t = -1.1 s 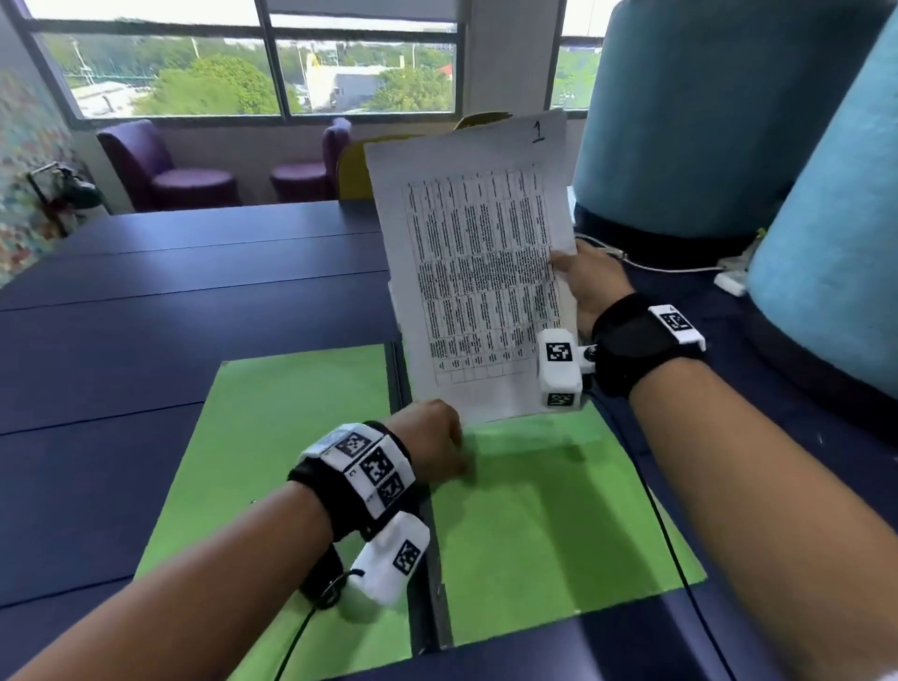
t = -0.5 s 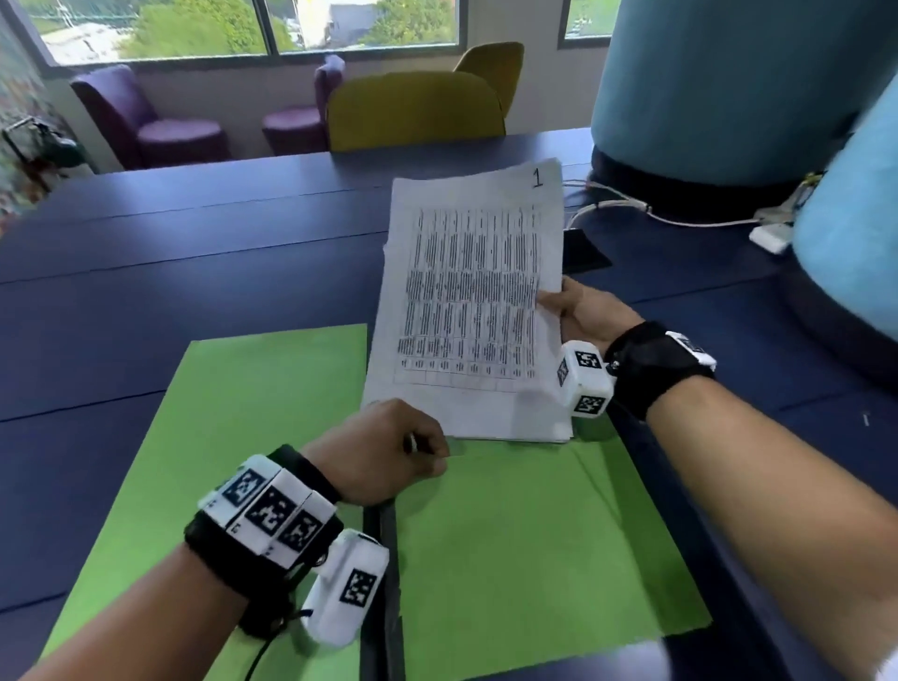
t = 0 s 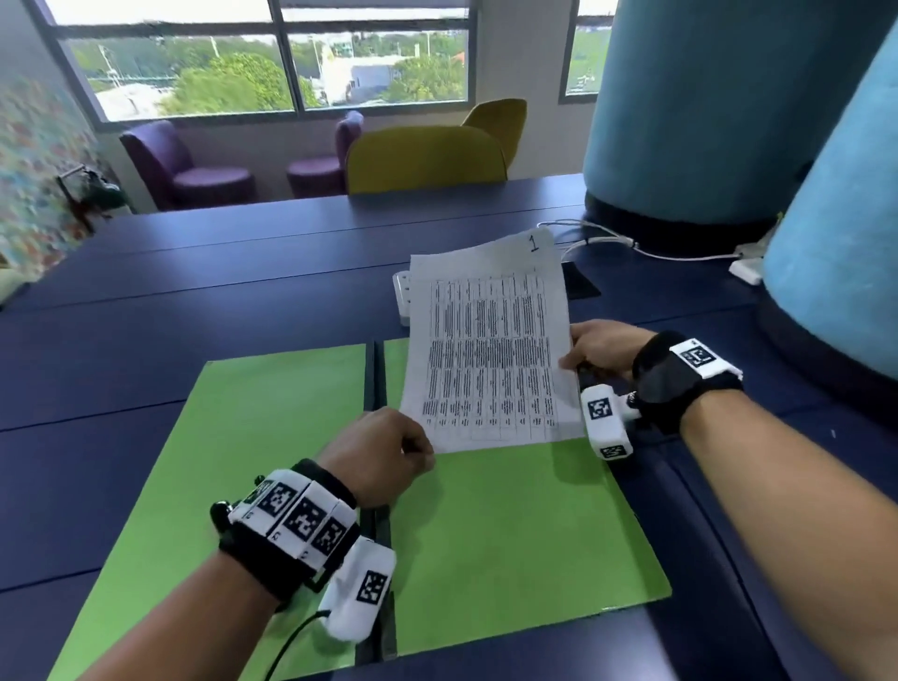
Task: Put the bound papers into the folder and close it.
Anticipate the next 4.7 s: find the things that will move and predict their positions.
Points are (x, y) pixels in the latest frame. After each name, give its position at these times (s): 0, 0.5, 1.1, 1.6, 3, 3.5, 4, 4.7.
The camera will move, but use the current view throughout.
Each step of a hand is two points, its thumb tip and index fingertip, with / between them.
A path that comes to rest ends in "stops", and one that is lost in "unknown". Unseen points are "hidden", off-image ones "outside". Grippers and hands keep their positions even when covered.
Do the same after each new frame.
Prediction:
bound printed papers: (490, 351) (478, 389) (465, 407) (479, 408) (481, 413) (466, 442) stops
black stapler: (227, 520) (227, 520) (227, 520) (227, 520) (227, 520) (227, 520) (186, 531) (60, 516)
left hand: (433, 452)/(435, 463) (401, 399)/(406, 391) (377, 385)/(388, 369) (371, 392)/(393, 373) (396, 366)/(413, 348) (348, 389)/(332, 366) (203, 529)/(180, 544) (200, 490)/(163, 484)
right hand: (567, 370)/(557, 367) (466, 305)/(474, 292) (438, 334)/(431, 344) (488, 341)/(476, 350) (536, 346)/(532, 354) (476, 345)/(481, 324) (321, 508)/(351, 483) (383, 475)/(382, 459)

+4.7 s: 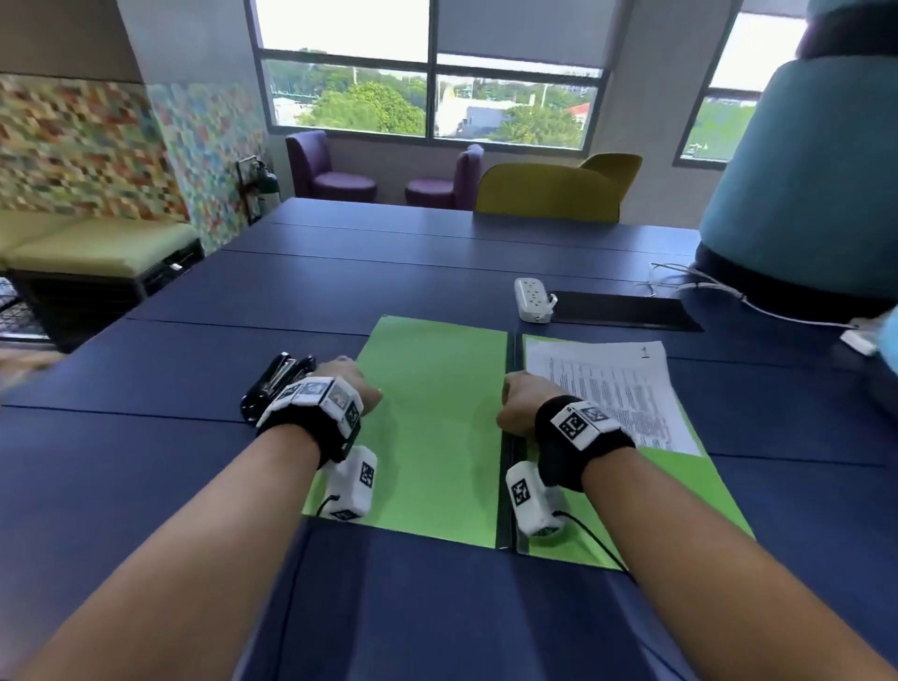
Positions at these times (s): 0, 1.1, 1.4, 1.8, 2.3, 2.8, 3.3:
green folder: (505, 442) (737, 462) (701, 452) (689, 446) stops
black stapler: (275, 386) (275, 386) (275, 386) (275, 386) (275, 386) (274, 380) (425, 348)
left hand: (373, 392)/(345, 383) (677, 376)/(651, 382) (586, 428)/(585, 413) (561, 425)/(547, 411) (513, 408)/(516, 409) (354, 363)/(359, 349) (430, 372)/(436, 341)
right hand: (511, 416)/(510, 406) (748, 201)/(748, 230) (723, 407)/(731, 399) (784, 364)/(790, 373) (658, 440)/(694, 447) (580, 414)/(601, 426) (543, 369)/(554, 362)

